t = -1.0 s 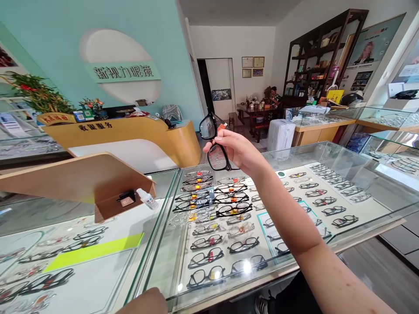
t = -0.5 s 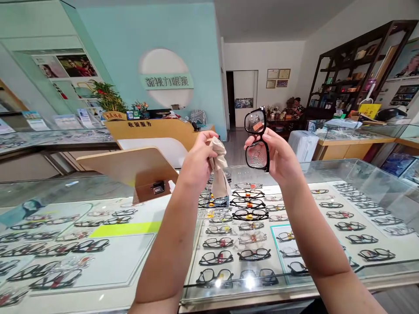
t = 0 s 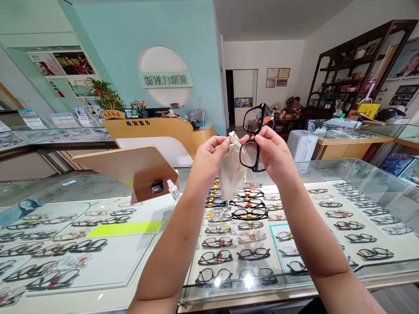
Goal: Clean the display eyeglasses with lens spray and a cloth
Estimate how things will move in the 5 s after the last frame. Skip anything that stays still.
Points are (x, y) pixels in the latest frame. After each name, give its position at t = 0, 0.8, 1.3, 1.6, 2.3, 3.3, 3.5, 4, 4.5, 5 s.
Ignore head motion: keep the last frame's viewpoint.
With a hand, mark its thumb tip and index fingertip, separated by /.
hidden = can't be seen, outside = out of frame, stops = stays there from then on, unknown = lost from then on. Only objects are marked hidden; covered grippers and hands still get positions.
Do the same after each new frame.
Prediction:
black-framed eyeglasses: (254, 138) (251, 137) (251, 136) (255, 134) (249, 134) (252, 135) (252, 135) (245, 154) (245, 156) (241, 159)
beige cleaning cloth: (232, 166) (243, 175) (248, 167) (250, 163) (243, 158) (244, 157) (241, 172) (230, 159) (236, 162) (237, 166)
left hand: (236, 138)/(232, 144) (249, 146)/(244, 153) (259, 157)/(254, 146) (251, 144)/(255, 147) (250, 139)/(250, 140) (248, 139)/(254, 139) (244, 137)/(253, 146) (217, 125)/(228, 145) (242, 150)/(237, 147) (231, 133)/(229, 151)
right hand: (255, 135)/(260, 143) (253, 134)/(256, 140) (255, 132)/(257, 139) (258, 131)/(259, 138) (251, 137)/(255, 143) (251, 135)/(251, 144) (256, 133)/(252, 141) (247, 152)/(242, 161) (243, 151)/(241, 164) (240, 154)/(237, 167)

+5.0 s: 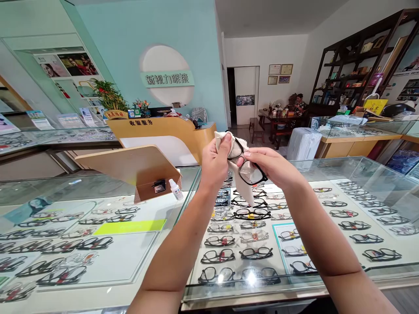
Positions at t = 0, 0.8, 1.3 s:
black-framed eyeglasses: (243, 159) (244, 154) (257, 142)
beige cleaning cloth: (238, 166) (235, 161) (218, 162)
left hand: (232, 132)/(231, 150) (225, 127)/(228, 143) (215, 134)/(215, 136)
right hand: (242, 154)/(239, 167) (244, 148)/(239, 160) (259, 135)/(254, 149)

